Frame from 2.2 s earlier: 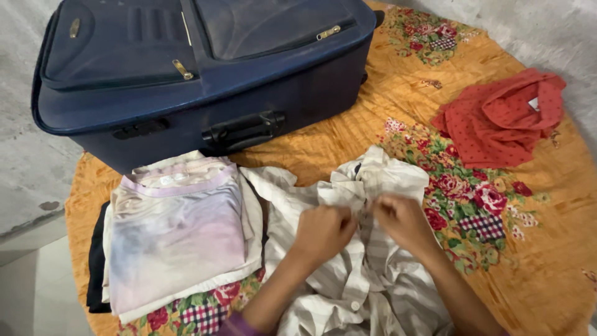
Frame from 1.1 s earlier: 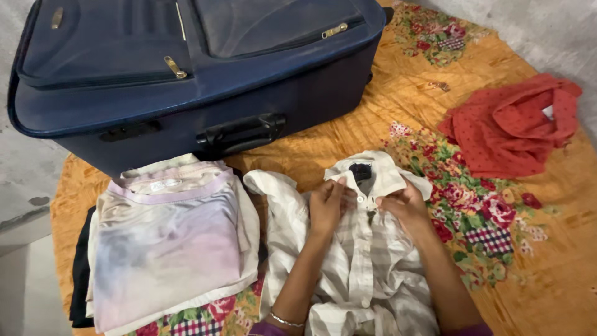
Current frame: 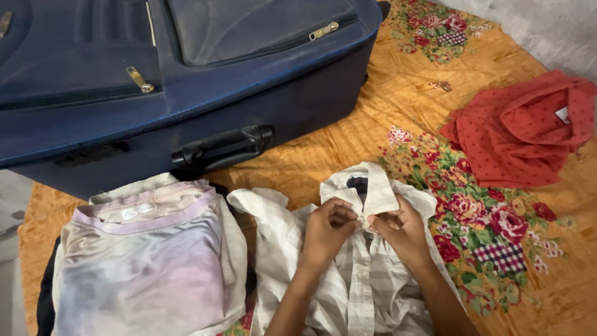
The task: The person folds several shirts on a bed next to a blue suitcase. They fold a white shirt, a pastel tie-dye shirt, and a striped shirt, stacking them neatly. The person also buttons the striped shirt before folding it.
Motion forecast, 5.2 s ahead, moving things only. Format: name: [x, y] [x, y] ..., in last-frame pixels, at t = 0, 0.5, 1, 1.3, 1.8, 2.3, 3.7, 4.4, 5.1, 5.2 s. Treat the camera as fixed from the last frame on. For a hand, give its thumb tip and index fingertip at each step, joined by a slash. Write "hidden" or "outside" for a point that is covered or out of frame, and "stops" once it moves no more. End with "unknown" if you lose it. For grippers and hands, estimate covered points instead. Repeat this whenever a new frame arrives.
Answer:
left hand: [358, 224]/[351, 208] [356, 219]/[357, 214] [355, 215]/[357, 205] [358, 217]/[356, 195] [358, 215]/[355, 196] [358, 214]/[356, 196] [354, 212]/[355, 197] [336, 208]/[344, 195] [349, 234]/[346, 231] [347, 230]/[345, 229]
right hand: [371, 218]/[374, 200] [375, 220]/[375, 203] [366, 218]/[376, 205] [368, 219]/[374, 210] [362, 220]/[369, 210] [364, 218]/[370, 211] [371, 215]/[370, 203] [363, 233]/[364, 226] [363, 234]/[368, 230] [362, 233]/[366, 231]

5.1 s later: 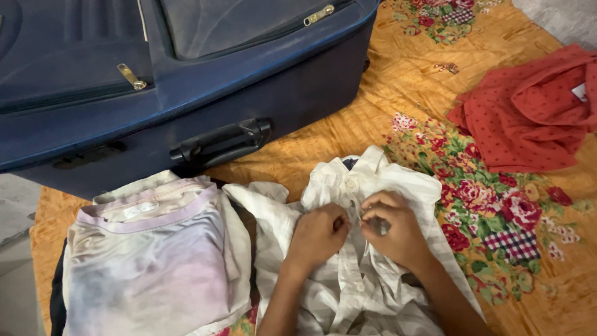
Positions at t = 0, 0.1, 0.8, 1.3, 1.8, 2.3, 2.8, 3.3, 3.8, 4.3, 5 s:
white and beige striped shirt: [351, 278] [350, 278] [348, 281] [348, 281] [348, 280] [348, 279] [344, 278] [346, 285] [354, 296] [366, 303] [373, 307]
left hand: [347, 225]/[343, 223] [345, 222]/[343, 220] [343, 217]/[343, 219] [344, 217]/[344, 219] [345, 216]/[343, 222] [353, 216]/[350, 211] [348, 205]/[348, 205] [354, 214]/[349, 212] [350, 285]/[340, 285] [348, 300]/[344, 292] [370, 288]/[369, 285]
right hand: [361, 225]/[365, 221] [359, 225]/[364, 222] [357, 227]/[356, 215] [356, 227]/[353, 215] [354, 226]/[352, 216] [358, 220]/[364, 204] [359, 218]/[373, 215] [357, 259]/[361, 252] [358, 289]/[368, 287] [378, 307]/[378, 283] [389, 295]/[389, 284]

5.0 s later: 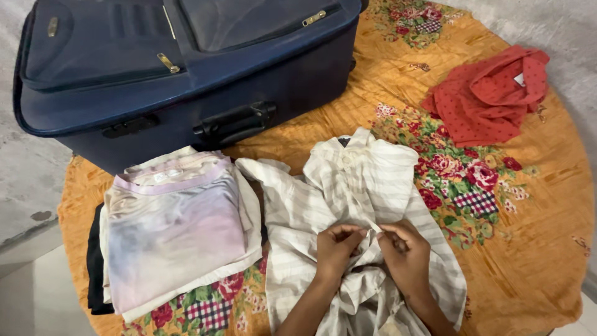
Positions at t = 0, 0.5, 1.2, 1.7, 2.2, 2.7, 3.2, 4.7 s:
left hand: [364, 232]/[364, 231] [364, 234]/[359, 221] [366, 238]/[360, 224] [368, 239]/[364, 226] [365, 237]/[362, 224] [367, 236]/[362, 225] [362, 233]/[357, 225] [314, 195]/[300, 180]
right hand: [380, 236]/[380, 228] [381, 239]/[378, 230] [376, 240]/[376, 233] [379, 237]/[380, 229] [377, 238]/[377, 230] [377, 238]/[376, 229] [374, 242]/[375, 226] [385, 197]/[399, 172]

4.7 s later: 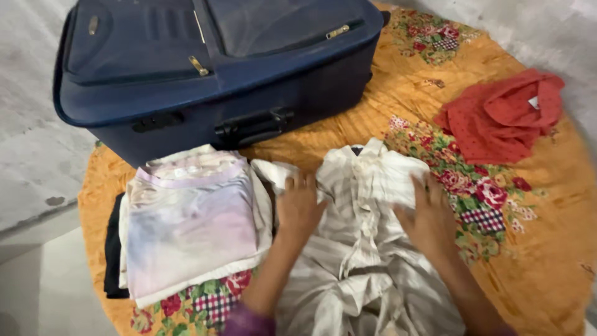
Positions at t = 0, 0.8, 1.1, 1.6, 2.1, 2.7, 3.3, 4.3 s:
white and beige striped shirt: [366, 247] [357, 209] [360, 219] [369, 227] [369, 217] [376, 214] [372, 208] [370, 208]
left hand: [324, 198]/[312, 183] [348, 216]/[337, 212] [327, 287]/[332, 279] [354, 239]/[352, 237] [369, 221]/[364, 218] [372, 220]/[367, 219] [371, 214]/[369, 213] [371, 214]/[371, 214]
right hand: [395, 207]/[410, 183] [375, 246]/[385, 245] [412, 294]/[403, 283] [407, 266]/[409, 262] [378, 222]/[380, 218] [383, 222]/[380, 222] [375, 218]/[375, 218] [373, 219]/[373, 214]

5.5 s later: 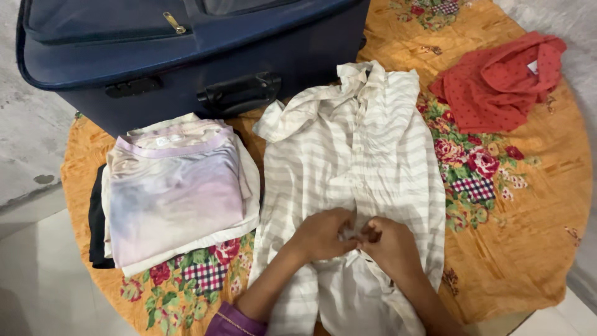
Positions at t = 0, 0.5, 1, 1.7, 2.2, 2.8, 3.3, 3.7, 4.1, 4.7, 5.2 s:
left hand: [354, 246]/[347, 230] [348, 224]/[346, 220] [356, 223]/[354, 223] [357, 217]/[356, 218] [356, 217]/[355, 218] [358, 215]/[357, 214] [349, 214]/[343, 221] [353, 212]/[354, 216] [359, 225]/[358, 219] [356, 218]/[355, 215] [356, 218]/[355, 218]
right hand: [361, 243]/[366, 233] [369, 226]/[370, 221] [367, 224]/[364, 224] [367, 225]/[363, 219] [358, 225]/[359, 218] [365, 225]/[366, 224] [372, 221]/[373, 221] [368, 222]/[369, 215] [367, 220]/[368, 213] [363, 220]/[365, 215] [373, 223]/[367, 217]

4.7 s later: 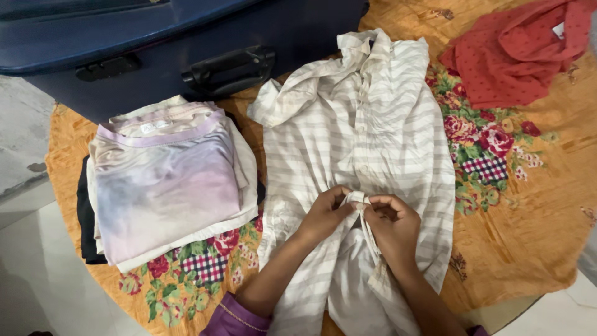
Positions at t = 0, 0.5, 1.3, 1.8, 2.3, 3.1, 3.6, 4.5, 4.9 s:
left hand: [358, 205]/[357, 201] [358, 205]/[357, 205] [363, 218]/[367, 205] [366, 217]/[368, 209] [367, 215]/[368, 207] [362, 210]/[370, 202] [361, 204]/[364, 203] [340, 242]/[342, 226] [352, 247]/[350, 238]
right hand: [366, 207]/[368, 201] [376, 210]/[370, 203] [371, 215]/[372, 200] [370, 216]/[371, 200] [381, 211]/[378, 201] [374, 212]/[378, 190] [366, 211]/[387, 183] [381, 223]/[381, 223] [375, 232]/[370, 225]

